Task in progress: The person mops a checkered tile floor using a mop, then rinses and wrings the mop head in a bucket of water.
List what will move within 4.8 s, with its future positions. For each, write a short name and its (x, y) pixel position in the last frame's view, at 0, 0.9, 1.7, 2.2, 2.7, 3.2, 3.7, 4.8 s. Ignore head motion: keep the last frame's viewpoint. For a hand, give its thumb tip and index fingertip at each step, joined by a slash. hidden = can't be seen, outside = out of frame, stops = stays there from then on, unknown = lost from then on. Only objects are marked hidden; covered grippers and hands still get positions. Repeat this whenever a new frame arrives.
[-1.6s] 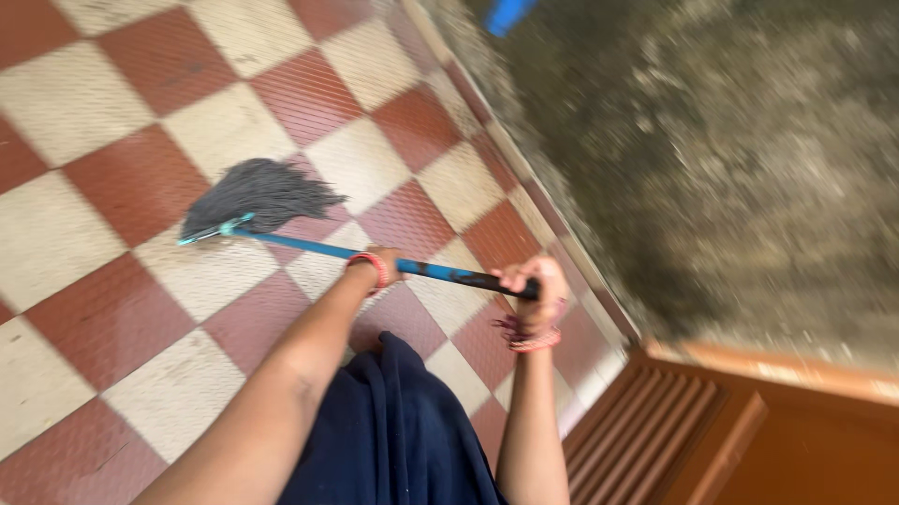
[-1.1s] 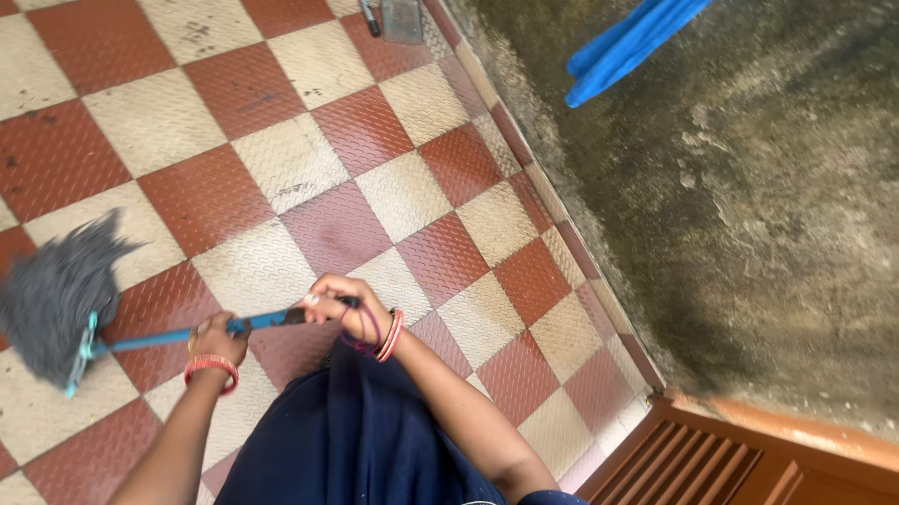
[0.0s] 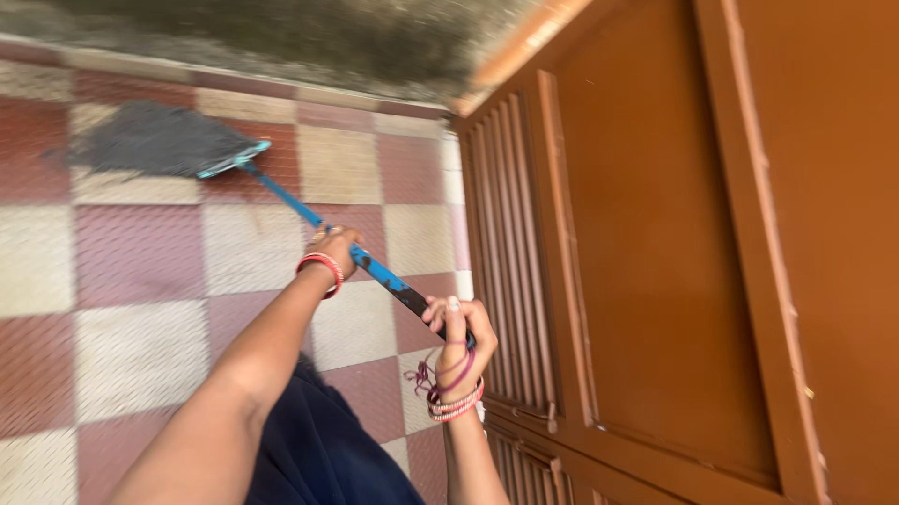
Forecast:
blue-handled grey string mop: (299, 208) (417, 275) outside outside (170, 375) (490, 257) (519, 316) outside
left hand: (358, 255)/(358, 242) (493, 306)/(486, 295) outside outside (246, 355)/(244, 337) (475, 307)/(482, 293) (556, 351)/(554, 338) outside
right hand: (454, 300)/(440, 316) (669, 312)/(633, 304) outside outside (358, 402)/(362, 420) (584, 380)/(570, 392) (737, 396)/(707, 392) outside

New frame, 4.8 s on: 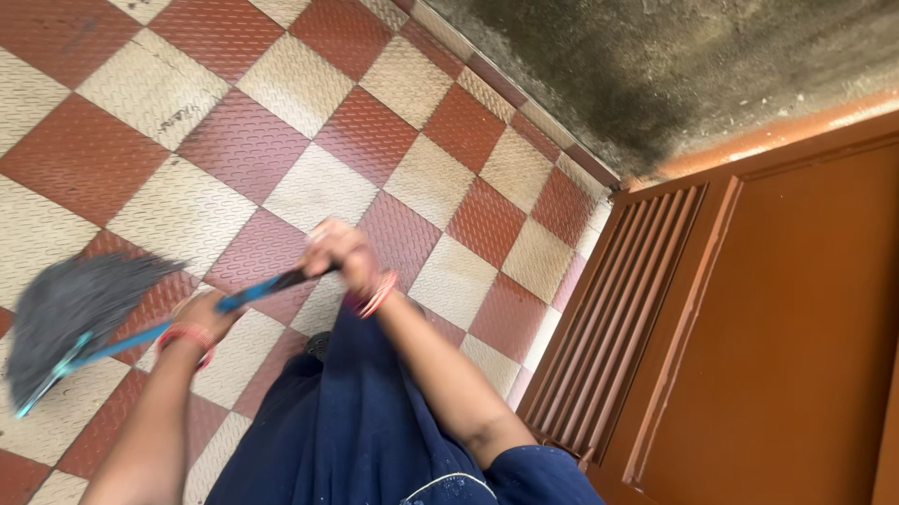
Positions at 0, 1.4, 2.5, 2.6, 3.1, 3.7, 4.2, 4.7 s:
blue-handled grey string mop: (138, 339) (633, 330) (279, 332) (192, 357) (38, 475) (345, 346) (566, 458) outside
left hand: (247, 309)/(232, 307) (594, 373)/(602, 371) (382, 330)/(374, 320) (311, 337)/(303, 327) (181, 409)/(166, 399) (397, 361)/(402, 353) (540, 495)/(545, 491) outside
right hand: (327, 236)/(316, 250) (736, 473)/(712, 471) (535, 307)/(507, 316) (437, 304)/(416, 318) (222, 371)/(223, 386) (517, 461)/(498, 474) outside outside

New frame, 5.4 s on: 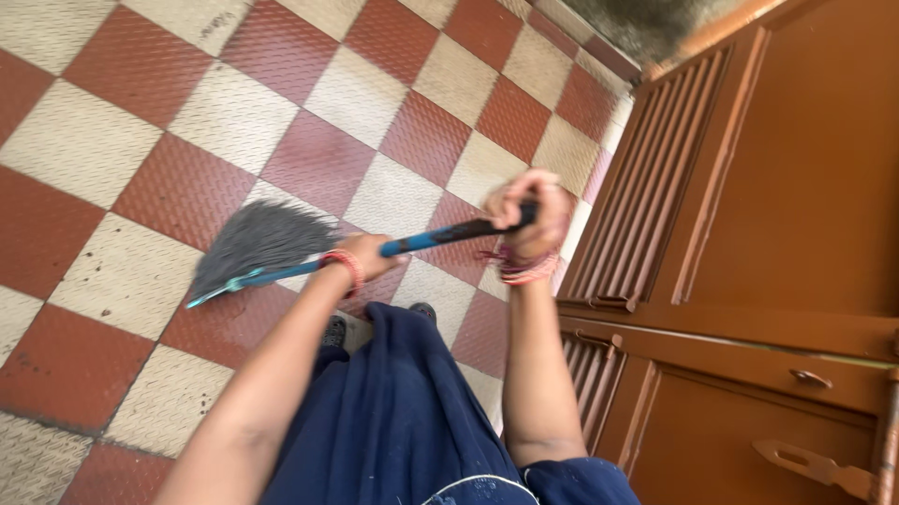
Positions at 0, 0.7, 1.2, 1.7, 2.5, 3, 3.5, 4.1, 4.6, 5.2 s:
blue-handled grey string mop: (295, 271) (183, 338) (459, 238) (646, 276) (447, 244) (116, 350) (152, 359) (496, 298) (593, 408) (463, 413)
left hand: (405, 261)/(390, 256) (268, 321)/(262, 314) (493, 273)/(492, 266) (646, 354)/(642, 346) (536, 277)/(521, 269) (234, 325)/(216, 318) (253, 331)/(220, 310) (507, 341)/(511, 321) (581, 452)/(587, 445) (556, 458)/(540, 435)
right hand: (555, 181)/(520, 197) (350, 270)/(344, 295) (654, 295)/(635, 309) (841, 425)/(801, 417) (727, 264)/(681, 256) (291, 286)/(282, 299) (326, 275)/(311, 304) (618, 450)/(591, 461) outside outside

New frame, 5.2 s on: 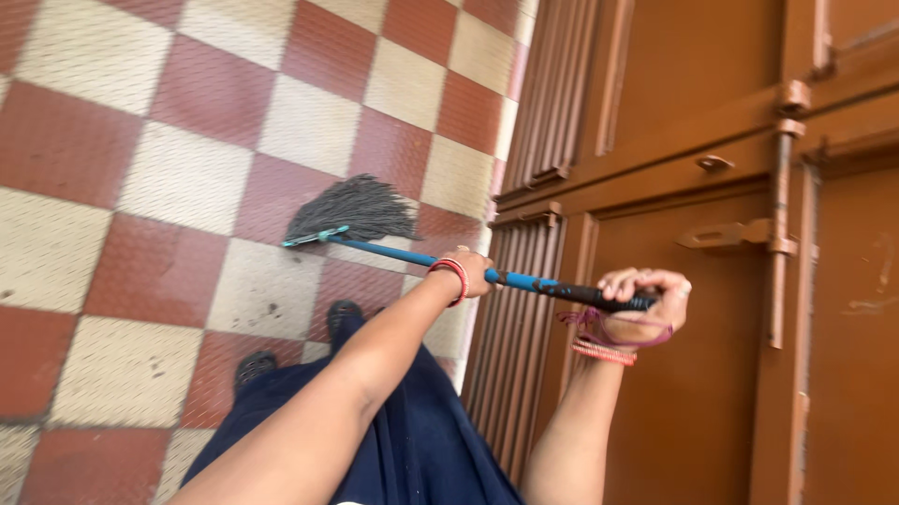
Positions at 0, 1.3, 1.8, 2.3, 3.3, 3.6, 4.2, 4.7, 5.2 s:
blue-handled grey string mop: (393, 254) (2, 397) (366, 338) (505, 422) outside outside (179, 488) (486, 437) (439, 479)
left hand: (498, 287)/(482, 276) (176, 353)/(175, 347) (415, 375)/(423, 367) (518, 469)/(517, 456) (196, 477)/(179, 472) outside (285, 438)/(280, 424) (490, 475)/(492, 461) outside/(490, 494)
right hand: (682, 283)/(648, 282) (251, 329)/(245, 344) (544, 504)/outside outside (273, 504)/outside outside outside outside outside

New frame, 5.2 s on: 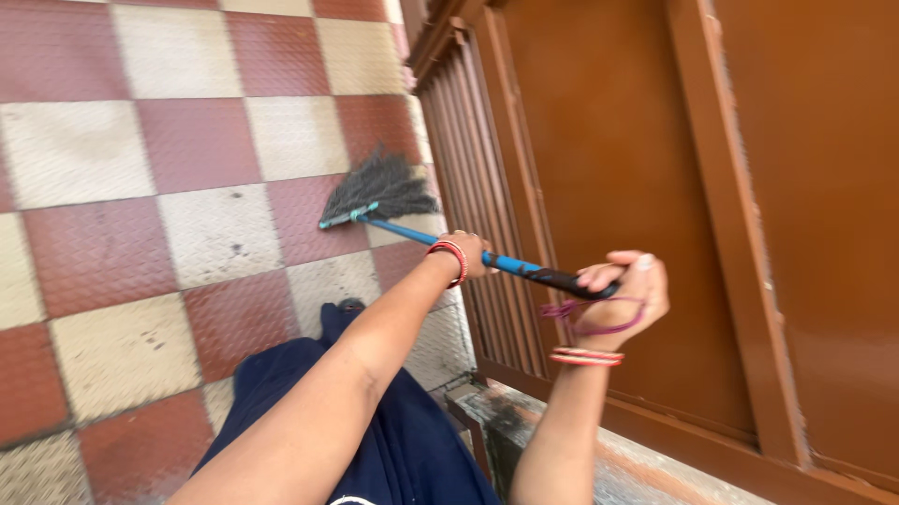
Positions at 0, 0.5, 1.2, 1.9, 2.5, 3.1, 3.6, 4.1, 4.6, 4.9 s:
blue-handled grey string mop: (413, 234) (125, 379) outside (359, 204) (426, 243) (179, 379) outside (113, 346) (228, 267) (233, 238)
left hand: (495, 272)/(482, 262) (295, 306)/(286, 299) (151, 388)/(139, 380) (424, 249)/(427, 231) (498, 296)/(491, 285) (349, 335)/(336, 328) (136, 423)/(128, 412) (256, 324)/(249, 305) (332, 271)/(327, 263) (327, 234)/(321, 221)
right hand: (650, 259)/(614, 260) (357, 214)/(345, 206) (116, 363)/(136, 381) (521, 306)/(508, 323) (612, 329)/(588, 328) (482, 287)/(452, 296) (155, 400)/(163, 416) (305, 379)/(315, 392) (428, 269)/(421, 286) (420, 202)/(415, 220)

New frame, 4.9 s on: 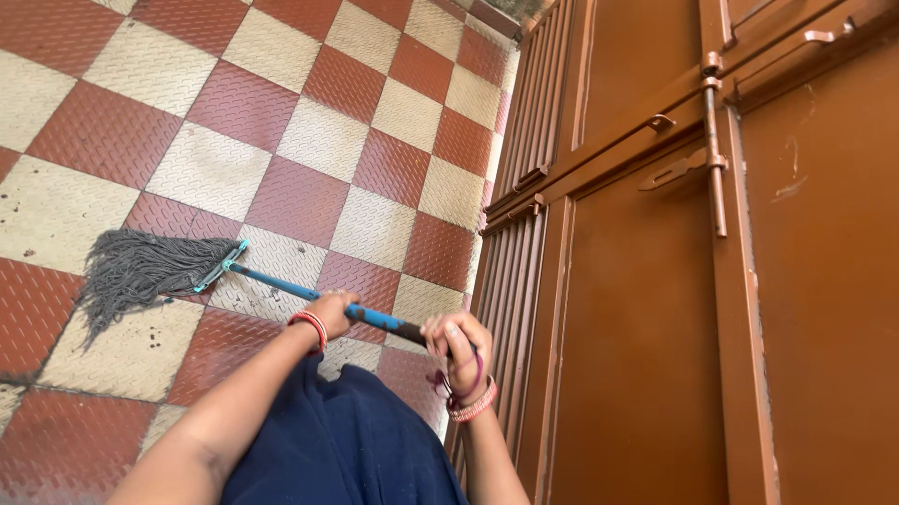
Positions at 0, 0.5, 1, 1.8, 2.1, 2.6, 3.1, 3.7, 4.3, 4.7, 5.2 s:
blue-handled grey string mop: (285, 286) (275, 198) (275, 110) (286, 64) (290, 70) (198, 127) (211, 282) (417, 227) (330, 237) (202, 177) (297, 179)
left hand: (356, 319)/(357, 305) (355, 216)/(350, 208) (366, 117)/(357, 115) (328, 69)/(319, 64) (331, 58)/(323, 57) (256, 68)/(248, 73) (184, 211)/(178, 218) (336, 224)/(335, 235) (221, 207)/(213, 208) (113, 99)/(108, 112) (194, 123)/(194, 139)
right hand: (449, 323)/(438, 336) (444, 125)/(432, 143) outside outside outside outside (112, 11)/(130, 37) (281, 120)/(292, 114) outside outside outside

